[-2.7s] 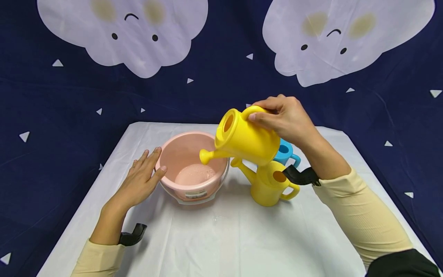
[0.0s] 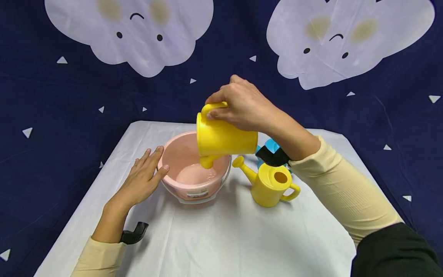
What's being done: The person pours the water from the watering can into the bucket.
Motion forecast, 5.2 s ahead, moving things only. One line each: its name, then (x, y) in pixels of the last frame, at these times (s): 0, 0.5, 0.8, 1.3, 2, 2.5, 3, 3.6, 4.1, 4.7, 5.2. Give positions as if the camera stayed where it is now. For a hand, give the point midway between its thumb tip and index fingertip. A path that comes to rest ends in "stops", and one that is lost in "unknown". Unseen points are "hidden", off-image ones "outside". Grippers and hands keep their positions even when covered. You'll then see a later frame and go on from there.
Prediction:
yellow watering can: (226, 135) (223, 135) (225, 135) (226, 134) (232, 132) (238, 131) (240, 135) (245, 140) (253, 149) (264, 169) (270, 178)
right hand: (206, 111) (202, 111) (204, 110) (213, 107) (225, 105) (236, 103) (250, 109) (269, 119) (284, 134) (298, 160) (303, 175)

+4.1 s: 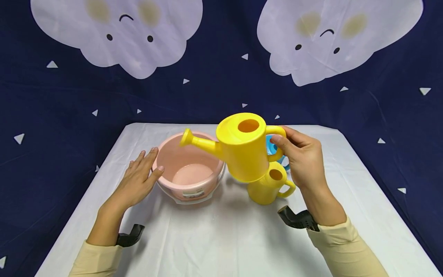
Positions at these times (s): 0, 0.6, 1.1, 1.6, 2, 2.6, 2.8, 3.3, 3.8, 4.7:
yellow watering can: (244, 148) (256, 167) (262, 176) (266, 187) (268, 192) (268, 199) (268, 201) (269, 206) (268, 207) (266, 211)
right hand: (274, 131) (290, 157) (295, 172) (299, 187) (300, 195) (300, 204) (300, 206) (298, 211) (296, 215) (294, 219)

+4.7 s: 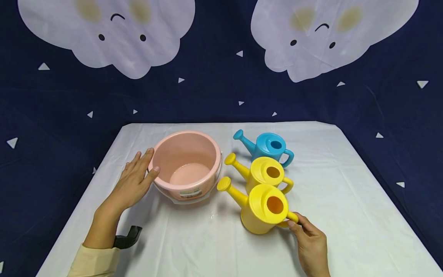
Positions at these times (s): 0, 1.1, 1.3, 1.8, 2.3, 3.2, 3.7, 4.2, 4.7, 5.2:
right hand: (292, 217) (292, 222) (292, 222) (291, 219) (295, 217) (300, 201) (296, 190) (294, 185) (291, 183) (289, 182)

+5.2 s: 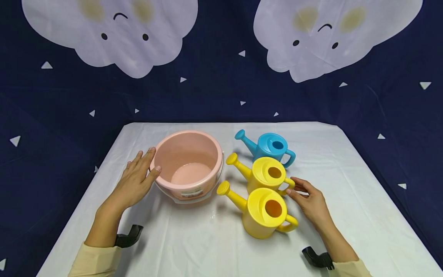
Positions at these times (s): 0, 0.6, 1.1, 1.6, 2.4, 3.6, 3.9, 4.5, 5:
yellow watering can: (267, 177) (267, 177) (267, 177) (267, 177) (267, 177) (271, 173) (272, 171) (275, 168) (277, 166)
right hand: (290, 183) (288, 182) (286, 184) (286, 184) (287, 184) (292, 179) (294, 178) (297, 175) (301, 172)

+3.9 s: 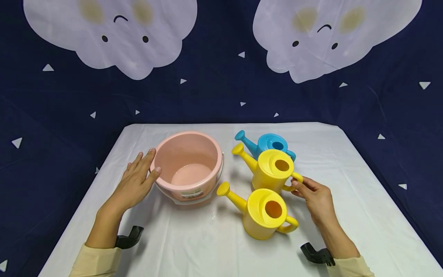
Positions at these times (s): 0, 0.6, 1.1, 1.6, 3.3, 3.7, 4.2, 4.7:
yellow watering can: (272, 172) (274, 169) (277, 167) (278, 164) (270, 158) (267, 157) stops
right hand: (294, 179) (297, 175) (300, 172) (302, 169) (298, 155) (295, 153) (294, 152) (293, 149)

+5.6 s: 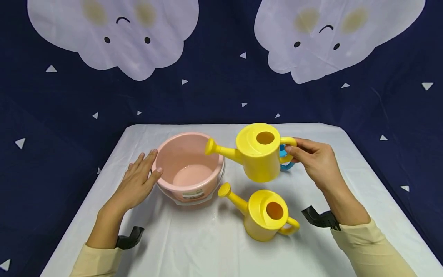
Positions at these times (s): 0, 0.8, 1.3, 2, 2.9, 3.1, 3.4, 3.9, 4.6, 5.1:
yellow watering can: (260, 153) (255, 150) (250, 148) (252, 148) (248, 146) (248, 145) (246, 144) stops
right hand: (287, 143) (281, 137) (276, 133) (275, 131) (269, 126) (269, 125) (268, 123) (266, 121) (263, 119) (259, 120)

